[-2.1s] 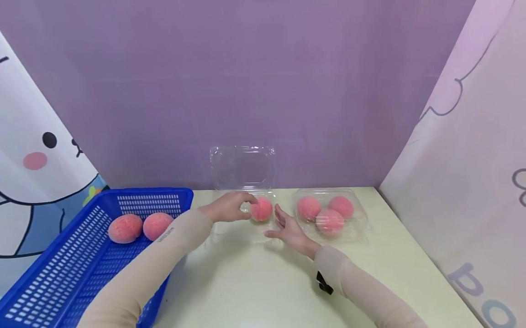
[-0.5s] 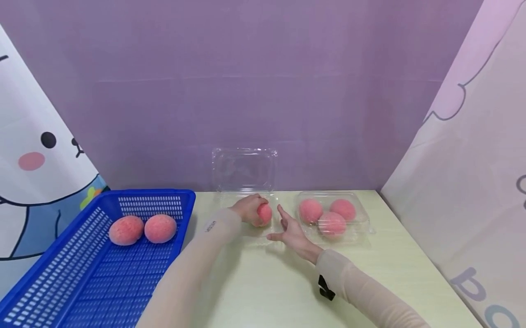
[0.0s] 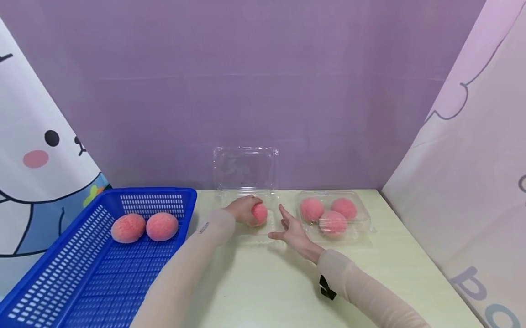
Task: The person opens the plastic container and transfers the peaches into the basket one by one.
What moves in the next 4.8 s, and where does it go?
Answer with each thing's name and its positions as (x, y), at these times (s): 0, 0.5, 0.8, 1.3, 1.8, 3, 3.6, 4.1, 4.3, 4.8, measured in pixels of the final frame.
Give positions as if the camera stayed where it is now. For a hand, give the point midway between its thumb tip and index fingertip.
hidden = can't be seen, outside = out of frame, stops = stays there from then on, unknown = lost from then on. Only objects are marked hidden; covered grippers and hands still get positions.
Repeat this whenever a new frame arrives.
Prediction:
pink peach: (258, 214) (257, 214) (256, 214) (257, 215) (256, 216) (259, 205) (228, 208) (191, 217) (173, 220) (148, 229)
left hand: (258, 214) (257, 214) (257, 214) (257, 215) (258, 219) (261, 209) (232, 211) (196, 218) (179, 221) (154, 229)

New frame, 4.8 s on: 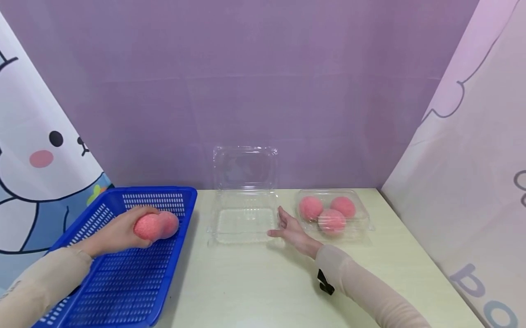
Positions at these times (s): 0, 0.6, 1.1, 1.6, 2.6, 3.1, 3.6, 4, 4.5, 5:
pink peach: (149, 228) (135, 241) (125, 247) (127, 247) (124, 248) (125, 247) (125, 248) (126, 250) (122, 249) (119, 249)
left hand: (154, 228) (141, 240) (132, 247) (133, 249) (129, 247) (127, 244) (128, 242) (142, 239) (170, 232) (250, 238)
right hand: (272, 219) (272, 219) (272, 219) (272, 220) (271, 219) (272, 219) (272, 219) (273, 219) (280, 226) (307, 234)

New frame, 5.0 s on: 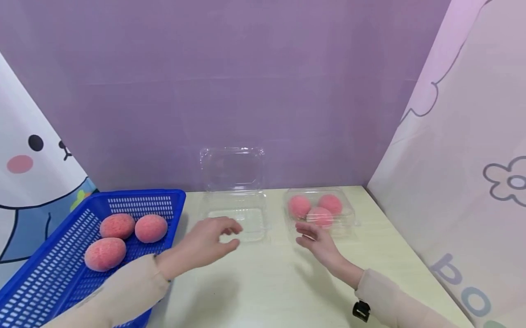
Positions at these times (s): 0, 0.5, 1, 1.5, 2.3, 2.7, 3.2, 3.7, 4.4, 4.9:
clear plastic clamshell container: (320, 211) (320, 211) (320, 211) (318, 212) (308, 213) stops
left hand: (239, 237) (285, 222) (293, 220) (292, 221) (283, 222) (285, 220) (293, 219) unknown
right hand: (296, 231) (339, 213) (360, 204) (349, 211) (343, 212) (341, 214) (336, 218) stops

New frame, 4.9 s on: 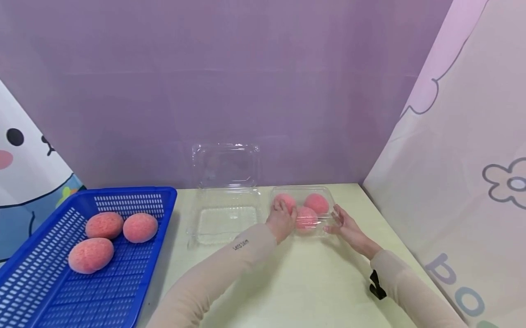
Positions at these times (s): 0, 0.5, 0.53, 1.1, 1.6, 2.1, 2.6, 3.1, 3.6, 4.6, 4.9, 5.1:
left hand: (290, 214) (291, 213) (291, 213) (290, 213) (289, 213) (293, 215) (322, 215) (331, 218) (331, 215) (328, 209) (328, 205) (320, 193)

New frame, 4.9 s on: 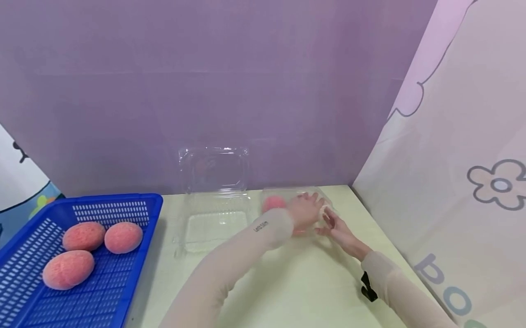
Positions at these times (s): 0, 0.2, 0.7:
left hand: (319, 208) (311, 196) (275, 165)

